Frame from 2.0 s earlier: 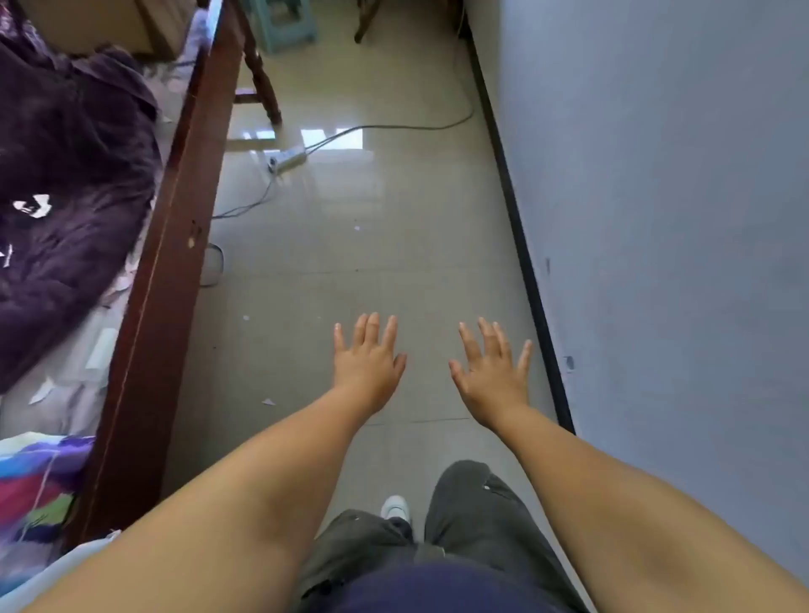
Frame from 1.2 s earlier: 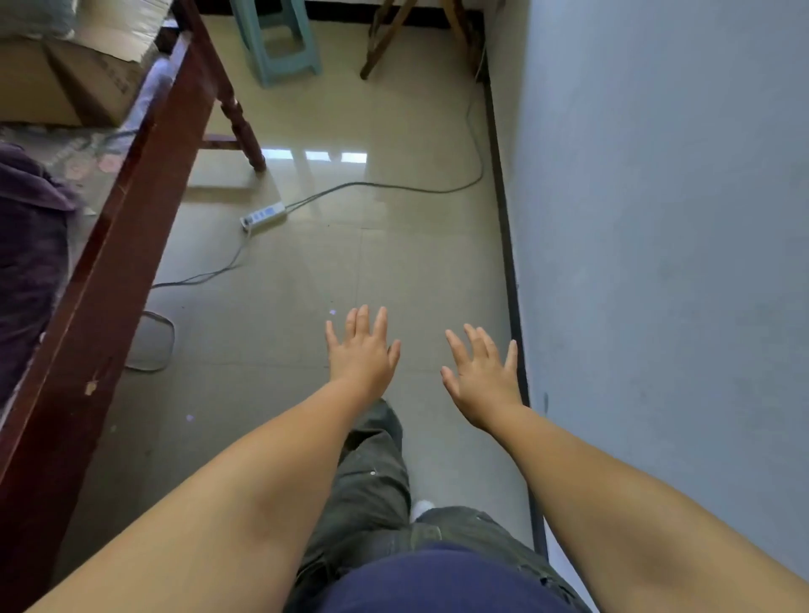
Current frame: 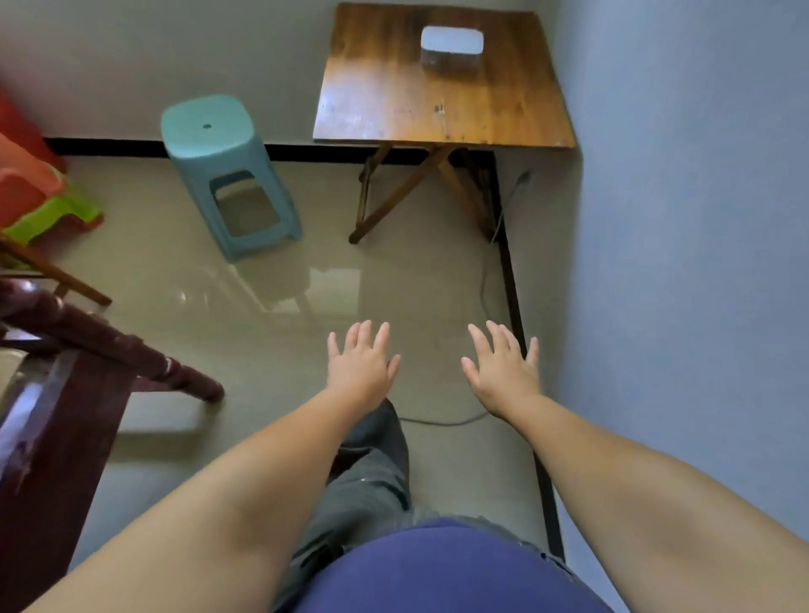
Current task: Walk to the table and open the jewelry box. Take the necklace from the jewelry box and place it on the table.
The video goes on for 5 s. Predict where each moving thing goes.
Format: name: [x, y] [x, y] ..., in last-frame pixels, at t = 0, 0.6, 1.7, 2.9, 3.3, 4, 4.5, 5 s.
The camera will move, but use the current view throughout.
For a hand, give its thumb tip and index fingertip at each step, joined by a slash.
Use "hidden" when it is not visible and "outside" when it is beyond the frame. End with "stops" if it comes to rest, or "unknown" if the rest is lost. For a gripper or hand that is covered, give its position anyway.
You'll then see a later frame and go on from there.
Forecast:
silver necklace with round pale blue pendant: hidden hidden hidden [431, 32] outside [366, 55] [377, 43] [377, 43]
left hand: [394, 350]/[382, 318] [426, 145]/[419, 130] [417, 33]/[424, 51] [424, 55]/[419, 51] [432, 7]/[437, 16] [375, 69]/[367, 72] [408, 60]/[413, 50] [430, 51]/[429, 57]
right hand: [468, 354]/[475, 322] [473, 152]/[482, 139] [450, 54]/[450, 42] [429, 51]/[428, 54] outside [369, 101]/[366, 104] [428, 42]/[423, 43] [445, 53]/[448, 59]

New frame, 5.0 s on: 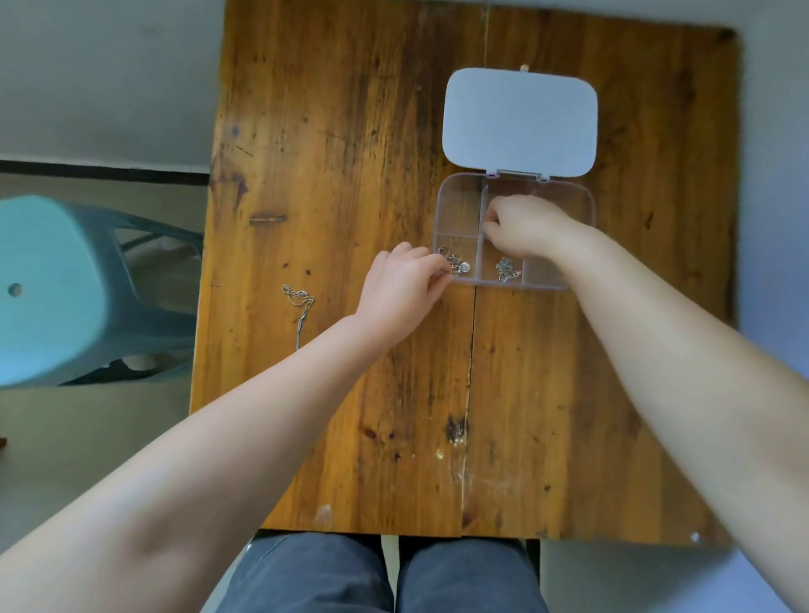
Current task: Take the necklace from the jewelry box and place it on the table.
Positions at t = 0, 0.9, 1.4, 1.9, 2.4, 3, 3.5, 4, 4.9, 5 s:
gold necklace with red pendant: [496, 222] [502, 215] [422, 297] [370, 365] [378, 385] stops
thin necklace with white flower pendant: [553, 223] [553, 223] [553, 223] [553, 223] [553, 226] [559, 220] [540, 289] [433, 376] stops
left hand: [449, 270]/[445, 268] [457, 261]/[453, 220] [394, 213]/[372, 247] [396, 296]/[399, 277] [454, 275]/[449, 271] [453, 275]/[447, 259] [485, 270]/[468, 310] [445, 328]/[420, 329] [443, 271]/[439, 265] [446, 271]/[442, 265]
right hand: [489, 223]/[494, 226] [494, 202]/[487, 207] [463, 343]/[458, 346] [384, 398]/[386, 396] [574, 211]/[574, 214] [557, 206]/[564, 206] [593, 318]/[599, 302] [432, 429]/[433, 425] [468, 250]/[469, 255] [464, 253]/[464, 256]

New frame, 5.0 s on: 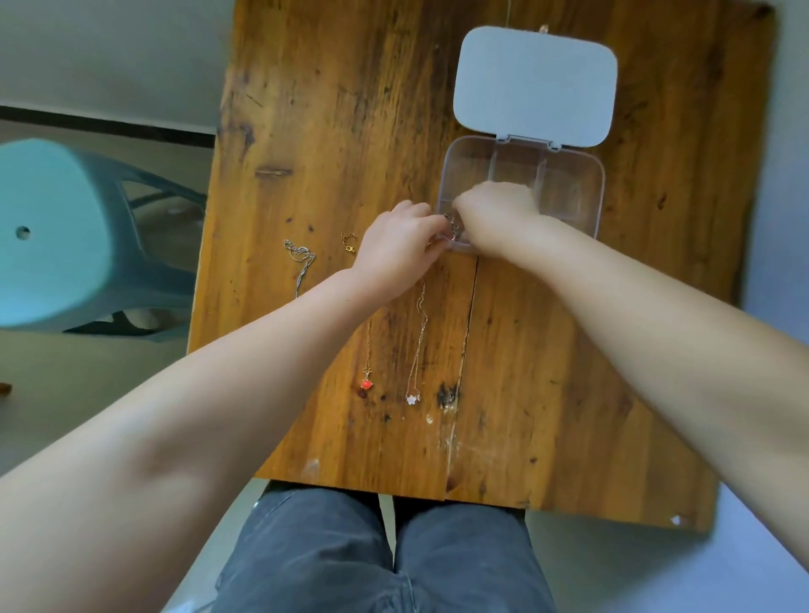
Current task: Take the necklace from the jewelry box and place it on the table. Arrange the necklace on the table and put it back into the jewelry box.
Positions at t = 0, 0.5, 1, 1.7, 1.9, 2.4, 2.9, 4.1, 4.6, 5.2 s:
silver necklace with round white pendant: [454, 227] [551, 265] [500, 356] [498, 336] stops
silver necklace with openwork pendant: [512, 239] [512, 239] [512, 239] [509, 243] [509, 244] [618, 195] [600, 317] [619, 361] [568, 371] [550, 348]
left hand: [448, 235]/[445, 230] [528, 244]/[509, 277] [512, 309]/[491, 308] [471, 239]/[464, 239] [472, 238]/[464, 241] [586, 211]/[590, 247] [571, 241]/[604, 261] [529, 376]/[536, 382] [534, 421]/[540, 417] [310, 386]/[291, 375]
right hand: [468, 220]/[468, 224] [579, 281]/[569, 266] [495, 410]/[490, 396] [505, 226]/[518, 217] [504, 233]/[512, 234] [642, 174]/[634, 179] [597, 369]/[583, 369] [708, 312]/[704, 309] [580, 281]/[575, 280] [371, 326]/[353, 330]

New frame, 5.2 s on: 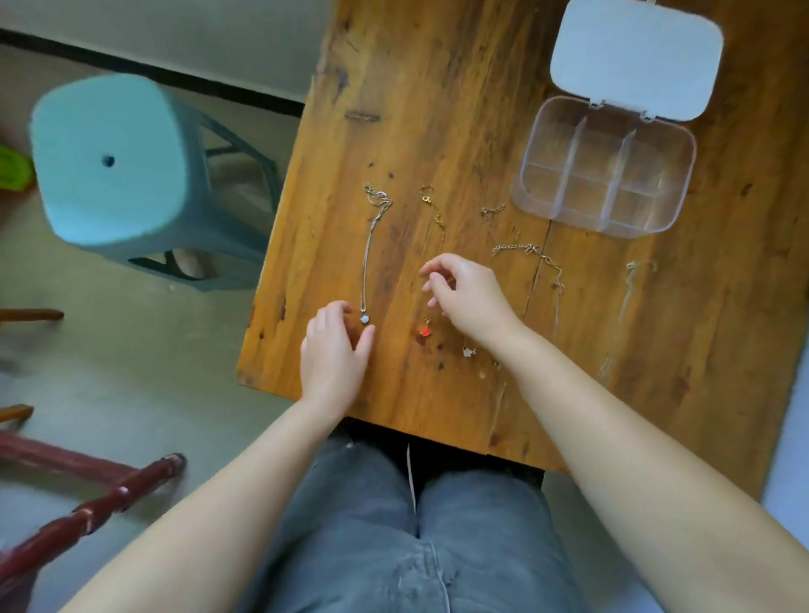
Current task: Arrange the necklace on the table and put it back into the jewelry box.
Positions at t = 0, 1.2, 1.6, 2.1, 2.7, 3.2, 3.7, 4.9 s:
silver necklace with round pale blue pendant: [368, 250] [552, 126] [543, 141] stops
gold necklace with red pendant: [430, 248] [430, 248] [430, 248] [422, 266] [604, 130] [590, 155] stops
silver necklace with round white pendant: [556, 281] [556, 281] [556, 281] [556, 281] [556, 281] [556, 281] [559, 276] [537, 186]
left hand: [370, 325]/[352, 313] [555, 129]/[545, 129] [439, 299]/[424, 297] [410, 297]/[404, 299] [588, 121]/[582, 127] [555, 256]/[555, 247] [569, 244]/[566, 248] [595, 278]/[613, 278]
right hand: [439, 273]/[420, 275] [582, 93]/[573, 91] [501, 223]/[482, 222] [426, 312]/[427, 303] [683, 101]/[677, 101] [581, 269]/[571, 261] [546, 287]/[561, 274] [578, 366]/[598, 365]

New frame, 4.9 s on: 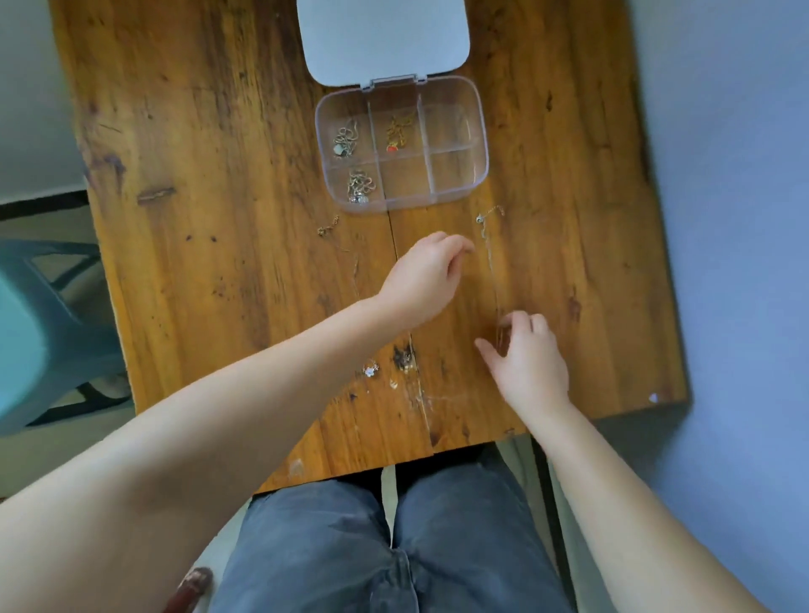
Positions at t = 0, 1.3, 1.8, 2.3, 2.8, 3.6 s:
thin necklace with white flower pendant: [355, 278] [355, 278] [341, 293] [340, 301] [613, 277] [611, 288]
silver necklace with openwork pendant: [492, 278] [423, 168] [409, 182] stops
left hand: [450, 253]/[469, 243] [398, 149]/[404, 146] [330, 243]/[327, 222] [327, 218]/[327, 225] [603, 193]/[604, 196] [307, 46]/[288, 40]
right hand: [482, 336]/[502, 324] [428, 144]/[417, 151] [410, 339]/[401, 331] [373, 367]/[376, 360] [605, 341]/[608, 336] [497, 55]/[487, 51]

